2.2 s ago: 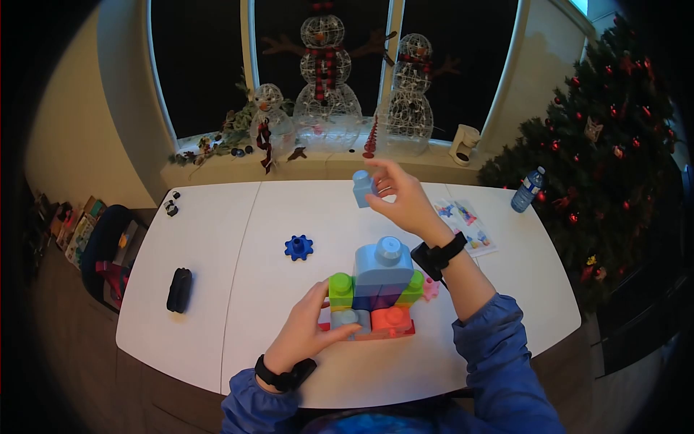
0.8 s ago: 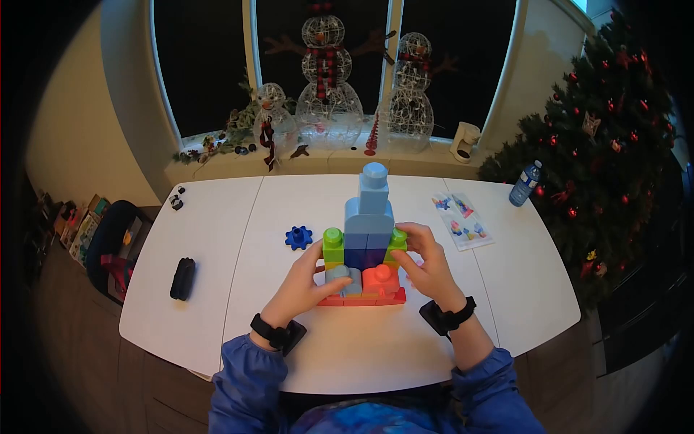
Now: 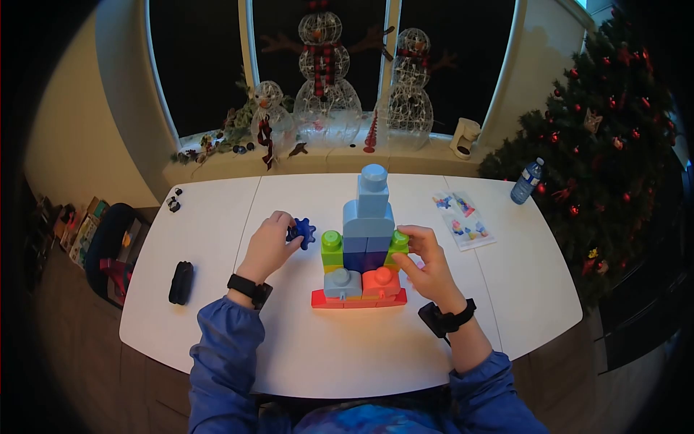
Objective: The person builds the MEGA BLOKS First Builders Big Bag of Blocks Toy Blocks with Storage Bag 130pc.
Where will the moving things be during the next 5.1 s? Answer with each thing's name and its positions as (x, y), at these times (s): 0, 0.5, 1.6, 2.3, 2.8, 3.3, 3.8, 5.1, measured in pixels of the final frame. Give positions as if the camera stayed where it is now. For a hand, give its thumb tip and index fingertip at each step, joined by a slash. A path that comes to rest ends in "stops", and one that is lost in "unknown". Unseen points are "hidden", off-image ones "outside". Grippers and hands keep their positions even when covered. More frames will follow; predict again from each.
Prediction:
dark blue gear piece: (301, 232) (332, 308) (339, 299) (339, 298) (342, 303) (341, 297) stops
pink gear piece: (411, 280) (411, 280) (411, 280) (411, 280) (411, 280) (411, 280) (411, 280) (377, 303)
left hand: (299, 242)/(291, 229) (336, 329)/(328, 308) (342, 318)/(325, 240) (341, 316)/(325, 284) (346, 319)/(335, 298) (343, 314)/(325, 245) (344, 312)/(327, 243) (356, 268)/(357, 257)
right hand: (391, 257)/(398, 230) (392, 257)/(398, 229) (392, 257)/(398, 229) (392, 255)/(398, 228) (392, 255)/(398, 228) (393, 255)/(398, 228) (393, 256)/(397, 229) (384, 317)/(393, 312)

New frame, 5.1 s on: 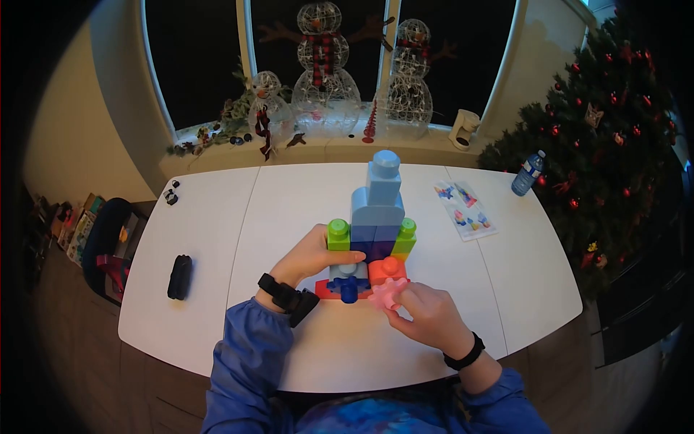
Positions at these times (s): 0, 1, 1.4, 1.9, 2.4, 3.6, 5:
left hand: (362, 258)/(362, 247) (362, 257)/(363, 245) (362, 258)/(363, 246) (362, 258)/(363, 246) (362, 255)/(363, 241) (209, 298)/(177, 252) unknown
right hand: (391, 308)/(400, 303) (391, 304)/(396, 303) (391, 303)/(397, 303) (388, 298)/(394, 300) (389, 303)/(401, 289) (523, 279)/(545, 231) (619, 299)/(624, 284)

